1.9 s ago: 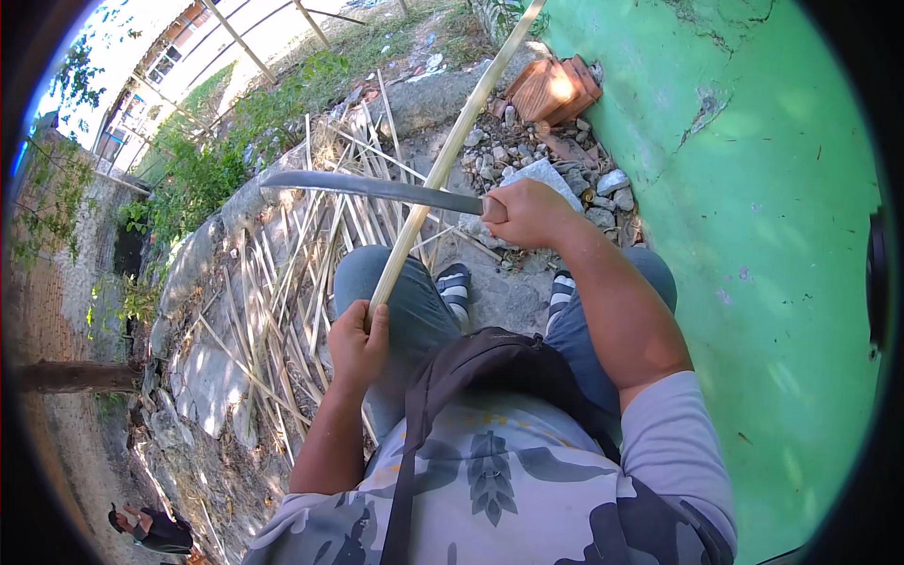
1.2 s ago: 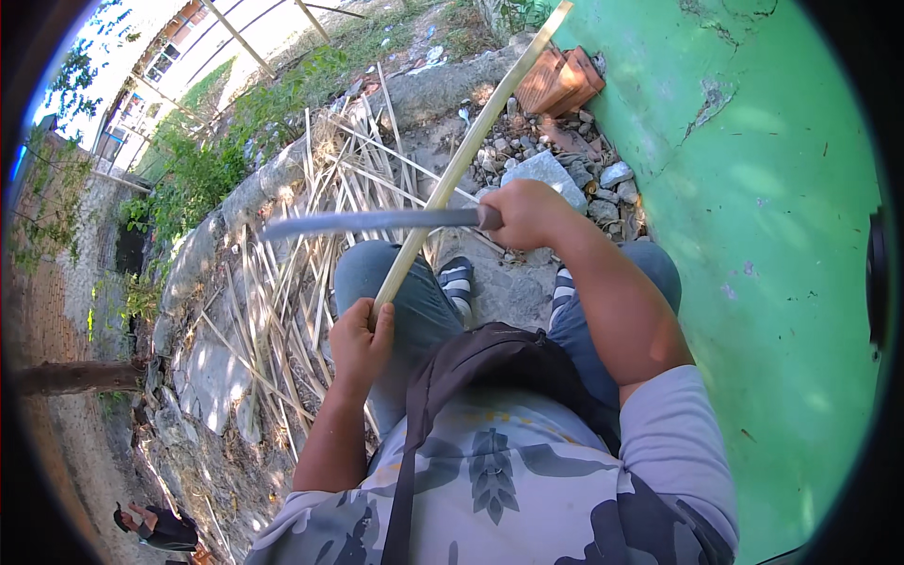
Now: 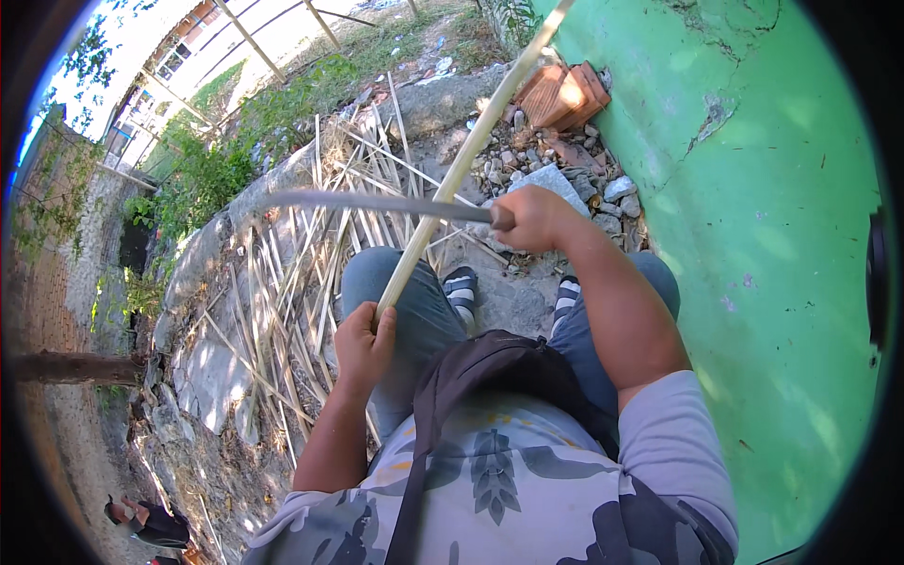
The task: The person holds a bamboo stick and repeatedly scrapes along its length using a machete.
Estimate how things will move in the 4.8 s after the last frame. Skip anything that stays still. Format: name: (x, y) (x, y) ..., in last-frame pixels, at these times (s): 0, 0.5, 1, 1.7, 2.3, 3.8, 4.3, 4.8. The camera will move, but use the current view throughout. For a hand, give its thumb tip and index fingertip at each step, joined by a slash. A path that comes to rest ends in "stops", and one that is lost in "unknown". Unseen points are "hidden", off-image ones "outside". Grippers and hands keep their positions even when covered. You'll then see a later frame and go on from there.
bamboo stick: (465, 160) (470, 180) (464, 184) (467, 169) (476, 176) (454, 164) (462, 179) (460, 182)
machete: (404, 205) (392, 276) (389, 257) (435, 172) (418, 218) (445, 133) stops
right hand: (503, 243)/(504, 232) (493, 265)/(492, 251) (486, 255)/(491, 243) (512, 225)/(521, 210) (504, 241)/(518, 224) (517, 201)/(518, 190) stops

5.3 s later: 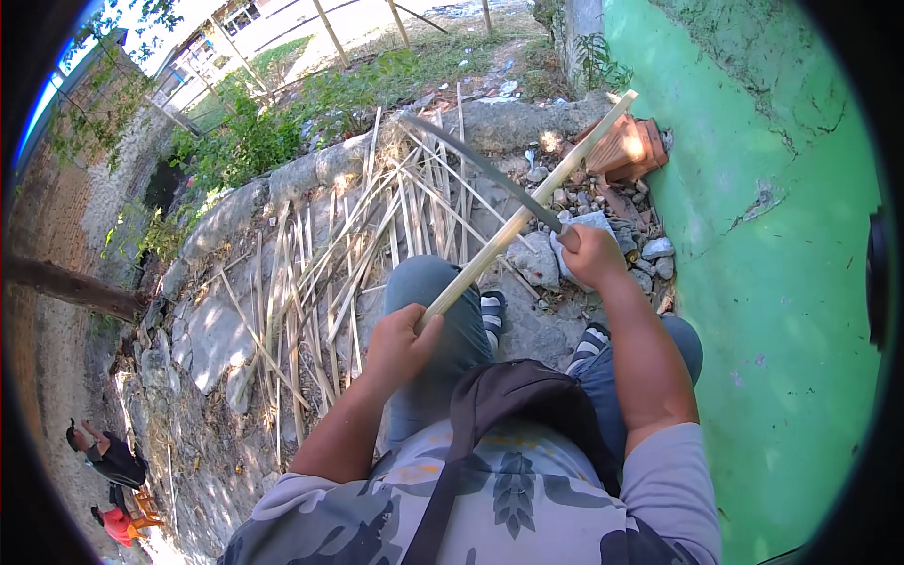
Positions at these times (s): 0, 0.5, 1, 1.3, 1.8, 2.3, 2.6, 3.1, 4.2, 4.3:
bamboo stick: (524, 213) (529, 208) (533, 209) (513, 203) (514, 205) (498, 196) (501, 198) (509, 199) (524, 212) (524, 211)
machete: (500, 178) (464, 214) (430, 269) (493, 184) (474, 193) (471, 190) (455, 206) (472, 195) (518, 175) (516, 175)
right hand: (561, 251)/(567, 246) (549, 267)/(553, 258) (536, 285)/(540, 276) (553, 254)/(558, 250) (551, 257)/(557, 248) (550, 250)/(559, 244) (538, 266)/(544, 260) (550, 258)/(555, 251) (569, 248)/(575, 245) (570, 248)/(575, 245)

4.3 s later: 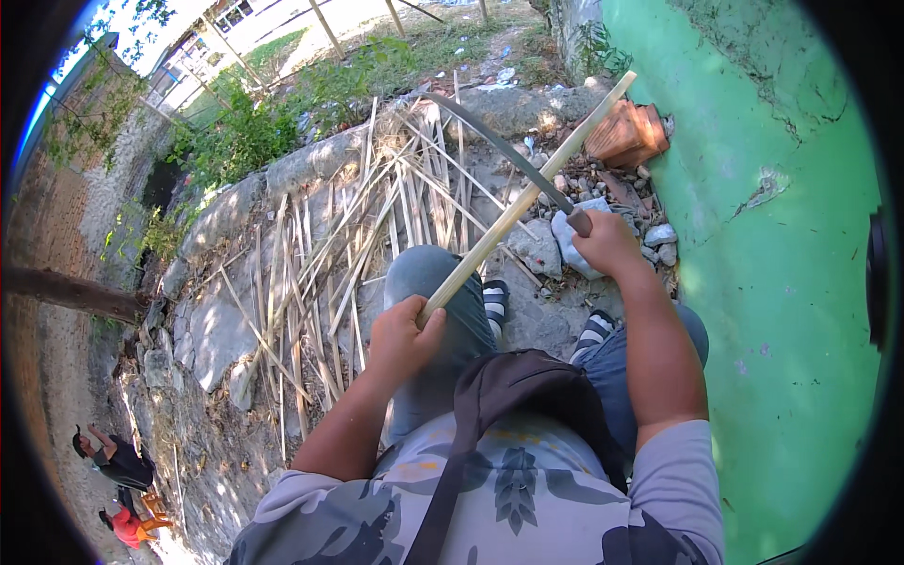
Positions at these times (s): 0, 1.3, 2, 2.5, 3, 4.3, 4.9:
machete: (518, 161) (466, 195) (471, 197) (450, 232) (460, 216) (520, 151) (514, 160)
left hand: (441, 313)/(427, 317) (437, 312)/(425, 316) (438, 312)/(425, 314) (438, 313)/(425, 314) (439, 313)/(426, 315) (434, 310)/(423, 311) (427, 301)/(424, 313)
right hand: (574, 236)/(580, 232) (554, 250)/(561, 245) (555, 253)/(556, 242) (547, 262)/(554, 253) (552, 253)/(555, 246) (566, 234)/(567, 228) (563, 237)/(566, 231)

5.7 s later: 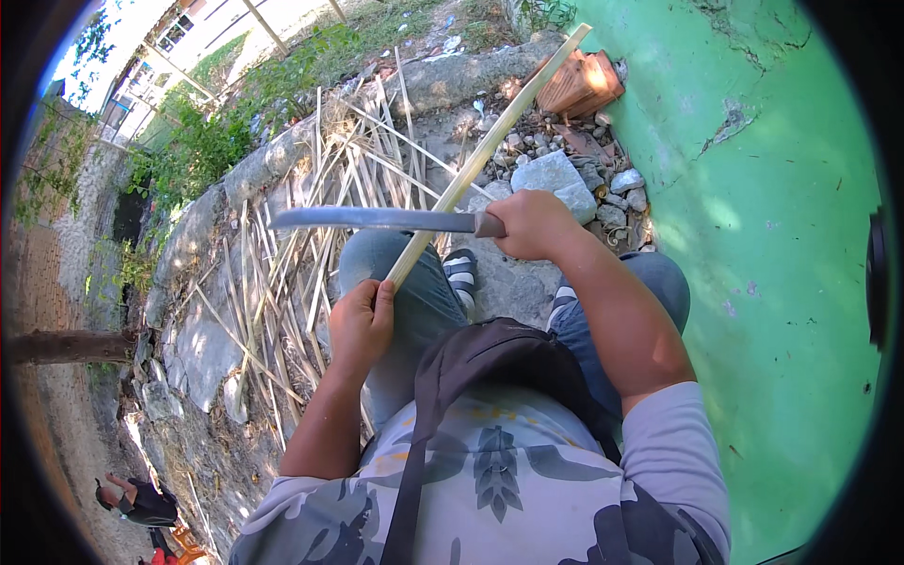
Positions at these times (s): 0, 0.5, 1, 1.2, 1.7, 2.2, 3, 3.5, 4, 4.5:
machete: (394, 219) (419, 157) (441, 141) (422, 157) (414, 181) (402, 202) (401, 200) (400, 200) (399, 200) (405, 193)
right hand: (500, 232)/(502, 223) (513, 212)/(517, 205) (519, 205)/(522, 196) (511, 212)/(514, 202) (515, 217)/(517, 209) (509, 226)/(507, 218) (504, 228)/(507, 221) (500, 230)/(508, 219) (499, 230)/(508, 219) (503, 222)/(511, 212)

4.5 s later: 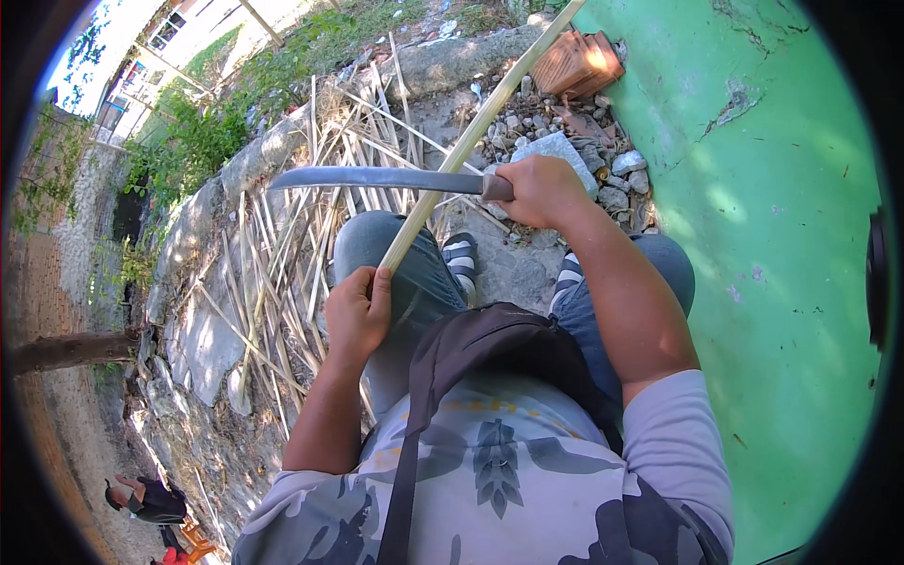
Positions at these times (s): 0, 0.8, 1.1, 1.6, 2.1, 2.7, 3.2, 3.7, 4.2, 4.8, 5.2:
bamboo stick: (470, 137) (472, 135) (472, 150) (464, 137) (473, 125) (507, 144) (474, 153) (477, 138) (457, 136) (438, 142) (456, 141)
machete: (398, 178) (420, 141) (382, 234) (383, 220) (419, 122) (457, 25) (373, 55) (378, 93) (448, 125) (425, 122) (433, 110)
left hand: (384, 268)/(379, 282) (385, 271)/(380, 284) (382, 271)/(378, 284) (379, 269)/(377, 282) (379, 267)/(382, 279) (376, 304)/(375, 311) (386, 294)/(376, 284) (441, 232)/(441, 240) (443, 199)/(442, 212) (437, 191)/(435, 200) (449, 208)/(443, 209)
right hand: (500, 204)/(508, 194) (509, 198)/(516, 188) (490, 222)/(495, 212) (496, 221)/(496, 208) (503, 180)/(516, 171) (506, 168)/(506, 170) (459, 188)/(461, 177) (481, 188)/(484, 154) (547, 152)/(558, 146) (512, 165)/(523, 161) (518, 169)/(524, 163)

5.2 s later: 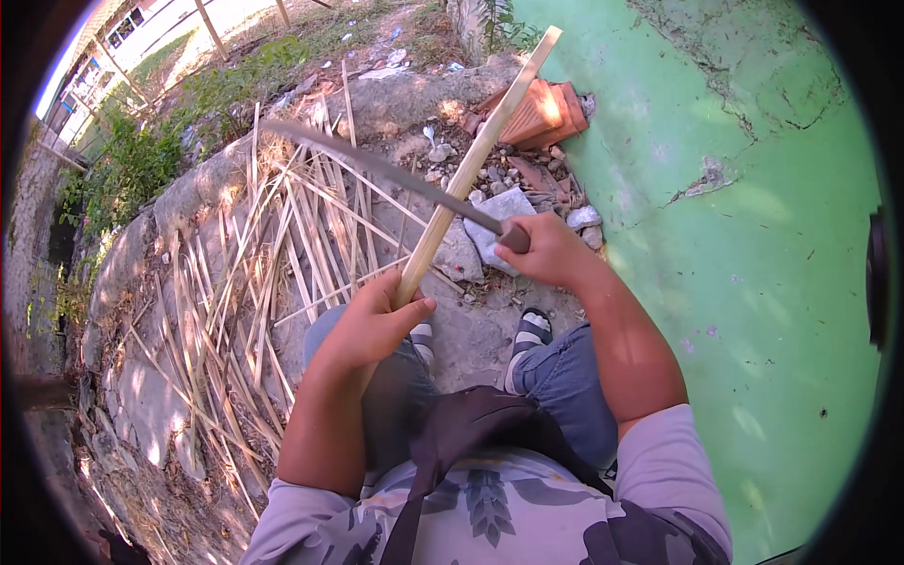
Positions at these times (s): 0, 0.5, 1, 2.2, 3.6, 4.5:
bamboo stick: (438, 225) (432, 231) (429, 230) (420, 229) (422, 239) (428, 232)
machete: (407, 179) (362, 237) (386, 191) (410, 160) (407, 155) (447, 129)
right hand: (500, 255)/(505, 246) (491, 260)/(496, 251) (494, 246)/(499, 240) (505, 231)/(515, 227) (500, 231)/(516, 229) (507, 224)/(523, 223)

